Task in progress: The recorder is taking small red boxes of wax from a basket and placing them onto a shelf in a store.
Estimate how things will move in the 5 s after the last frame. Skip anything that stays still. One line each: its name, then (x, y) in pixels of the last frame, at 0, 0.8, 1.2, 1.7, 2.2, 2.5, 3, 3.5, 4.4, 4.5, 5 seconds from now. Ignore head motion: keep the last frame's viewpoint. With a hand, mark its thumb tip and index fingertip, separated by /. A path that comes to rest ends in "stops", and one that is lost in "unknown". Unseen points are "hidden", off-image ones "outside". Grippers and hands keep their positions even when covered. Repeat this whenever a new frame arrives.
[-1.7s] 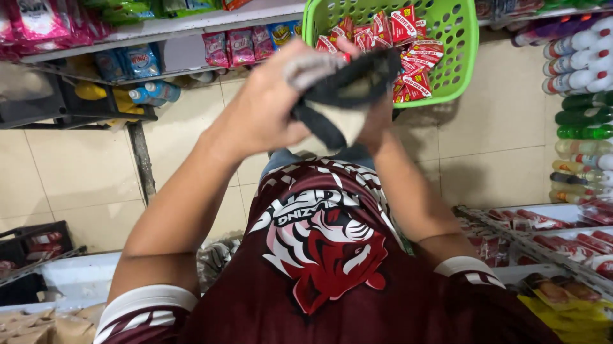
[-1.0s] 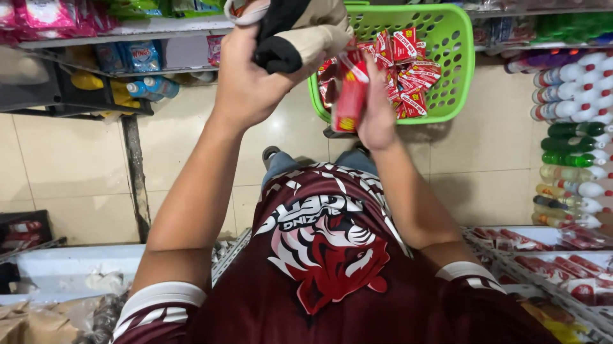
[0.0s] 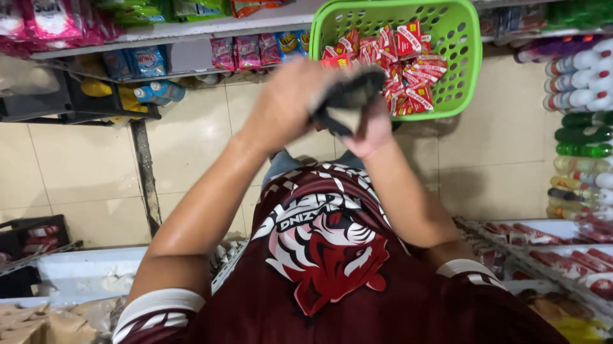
beige cloth with black trim: (347, 99) (336, 69) (328, 107) (316, 61) (331, 74) (346, 84) (326, 72) (341, 70) (283, 19) (284, 26) (367, 111)
small red wax box: (341, 73) (341, 108) (341, 65) (339, 103) (337, 113) (345, 55) hidden hidden (328, 83) (334, 79) (340, 62)
left hand: (333, 97)/(345, 73) (332, 86)/(332, 42) (332, 120)/(333, 88) (313, 87)/(304, 39) (321, 85)/(333, 46) (333, 97)/(339, 58) (322, 88)/(317, 41) (325, 70)/(331, 49) (298, 44)/(279, 6) (303, 50)/(271, 6) (348, 101)/(358, 91)
right hand: (354, 72)/(326, 68) (361, 77)/(339, 66) (369, 58)/(331, 52) (351, 75)/(344, 60) (348, 72)/(344, 50) (362, 67)/(352, 51) (355, 63)/(354, 69) (349, 63)/(340, 65) (345, 71)/(324, 67) (350, 69)/(332, 64) (355, 75)/(341, 72)

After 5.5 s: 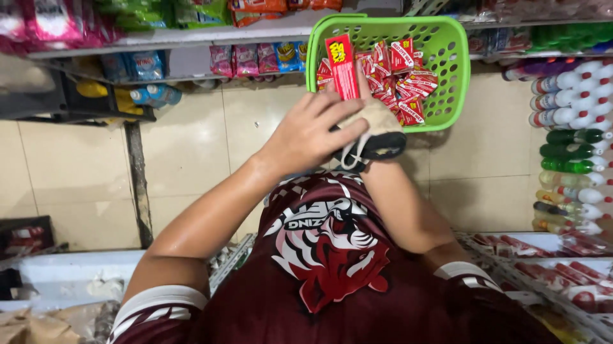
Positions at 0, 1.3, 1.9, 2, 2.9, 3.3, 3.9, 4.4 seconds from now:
beige cloth with black trim: (372, 132) (380, 122) (361, 107) (319, 66) (339, 48) (345, 110) (288, 85) (289, 48)
small red wax box: (343, 69) (361, 63) (360, 53) (361, 53) (333, 95) (331, 57) (333, 58) (347, 44)
left hand: (355, 127)/(364, 114) (355, 108)/(371, 98) (349, 113)/(355, 74) (334, 98)/(328, 62) (324, 64)/(334, 8) (320, 109)/(341, 84) (296, 101)/(307, 85) (283, 52)/(310, 35)
right hand: (357, 87)/(342, 78) (388, 58)/(351, 47) (382, 53)/(357, 28) (379, 48)/(353, 14) (372, 52)/(344, 41) (354, 41)/(323, 26) (334, 59)/(350, 6) (338, 83)/(366, 12)

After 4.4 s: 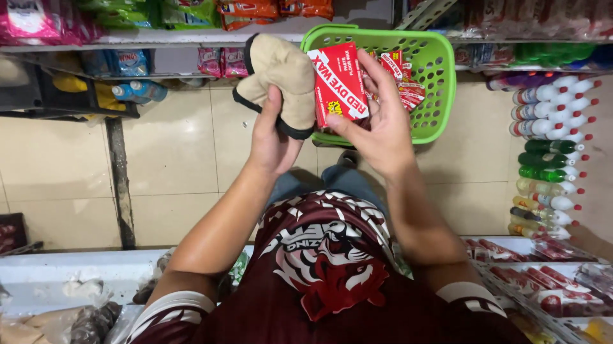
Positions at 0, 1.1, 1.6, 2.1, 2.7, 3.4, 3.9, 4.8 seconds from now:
beige cloth with black trim: (280, 84) outside outside outside outside (305, 140) (310, 141) (342, 146)
small red wax box: (339, 84) outside outside outside hidden hidden hidden hidden
small red wax box: hidden hidden hidden hidden hidden hidden (371, 103) (349, 83)
left hand: (273, 90)/(301, 70) outside outside outside (263, 2)/outside (312, 140)/(309, 139) (315, 137)/(313, 136) (329, 154)/(349, 123)
right hand: (329, 121)/(358, 54) outside outside outside outside (368, 116)/(376, 113) (354, 106)/(369, 102) (379, 92)/(349, 78)

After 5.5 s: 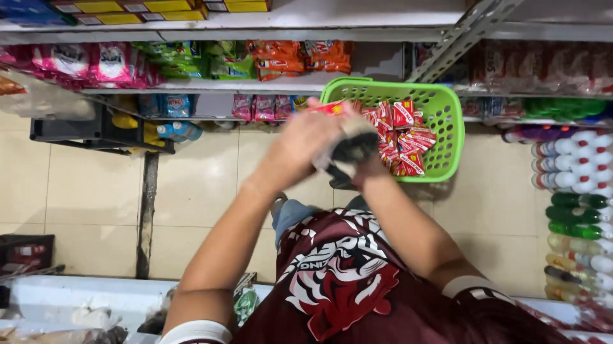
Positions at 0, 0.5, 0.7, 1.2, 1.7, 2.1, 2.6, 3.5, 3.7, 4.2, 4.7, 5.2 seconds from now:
beige cloth with black trim: (351, 147) (318, 159) (277, 123) (260, 116) (269, 125) (352, 148) (387, 134) (333, 93) (310, 91) (260, 79) (232, 75) (233, 132)
small red wax box: (331, 115) (307, 113) (283, 150) (272, 147) (306, 95) (347, 97) (380, 99) (328, 70) (319, 65) (281, 122) (274, 138) (285, 116)
left hand: (337, 153)/(340, 127) (301, 150)/(314, 141) (273, 125)/(281, 103) (251, 120)/(272, 100) (258, 115)/(279, 102) (338, 145)/(352, 130) (380, 131)/(387, 114) (321, 88)/(332, 70) (298, 90)/(311, 71) (255, 82)/(261, 59) (228, 97)/(223, 48) (226, 117)/(241, 105)
right hand: (351, 109)/(324, 104) (333, 101)/(298, 93) (312, 97)/(284, 91) (295, 113)/(280, 83) (337, 90)/(304, 68) (378, 79)/(336, 65) (407, 82)/(371, 74) (363, 73)/(331, 70) (347, 70)/(319, 58) (311, 78)/(288, 63) (294, 114)/(275, 101) (297, 122)/(276, 109)

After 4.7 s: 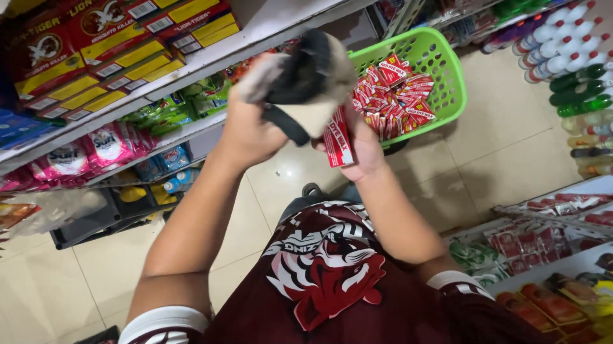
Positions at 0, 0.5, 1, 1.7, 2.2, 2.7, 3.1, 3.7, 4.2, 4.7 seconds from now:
beige cloth with black trim: (306, 84) (331, 139) (358, 138) (361, 47) (364, 46) (362, 35) (379, 57) (363, 33) (387, 36) (387, 30)
small red wax box: (337, 136) (338, 109) (339, 83) (393, 67) (398, 74) (383, 86) (390, 92) (393, 71) (396, 74) (376, 89)
left hand: (305, 109)/(294, 59) (318, 128)/(331, 109) (345, 136)/(354, 107) (386, 63)/(340, 34) (394, 39)/(350, 26) (376, 26)/(341, 6) (391, 54)/(357, 28) (373, 27)/(339, 5) (399, 28)/(367, 1) (402, 25)/(366, 2)
right hand: (350, 104)/(324, 99) (349, 111)/(320, 108) (355, 64)/(333, 59) (399, 34)/(379, 27) (418, 34)/(383, 31) (395, 50)/(367, 58) (392, 46)/(365, 54) (401, 26)/(375, 36) (396, 40)/(374, 47) (382, 51)/(371, 42)

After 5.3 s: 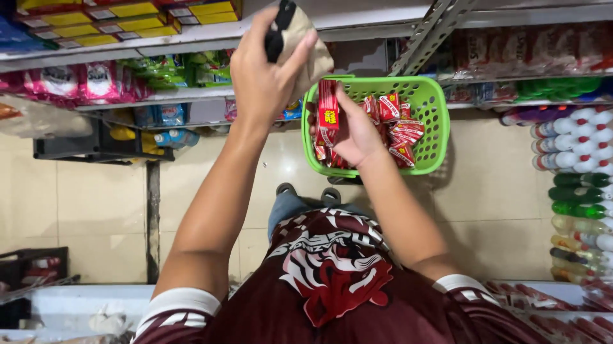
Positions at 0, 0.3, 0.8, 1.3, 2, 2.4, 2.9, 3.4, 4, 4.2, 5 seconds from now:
beige cloth with black trim: (299, 46) (321, 97) (330, 117) (328, 111) (309, 47) (342, 99) (342, 119) (308, 59) (320, 55) (299, 44) (283, 88)
small red wax box: (328, 113) (326, 132) (334, 94) (336, 88) (351, 136) (353, 149) (343, 132) (332, 114) (324, 115) (332, 102) (326, 65)
left hand: (319, 42)/(286, 12) (336, 105)/(317, 71) (340, 133)/(324, 100) (340, 114)/(322, 89) (314, 25)/(292, 4) (359, 93)/(339, 54) (360, 117)/(347, 78) (326, 64)/(296, 27) (337, 64)/(317, 30) (312, 28)/(280, 12) (272, 70)/(280, 62)
right hand: (341, 85)/(321, 96) (336, 93)/(326, 101) (352, 79)/(326, 98) (347, 78)/(331, 95) (360, 96)/(327, 105) (361, 100)/(342, 94) (357, 91)/(343, 84) (353, 90)/(330, 86) (346, 97)/(331, 81) (355, 87)/(330, 83) (338, 80)/(343, 46)

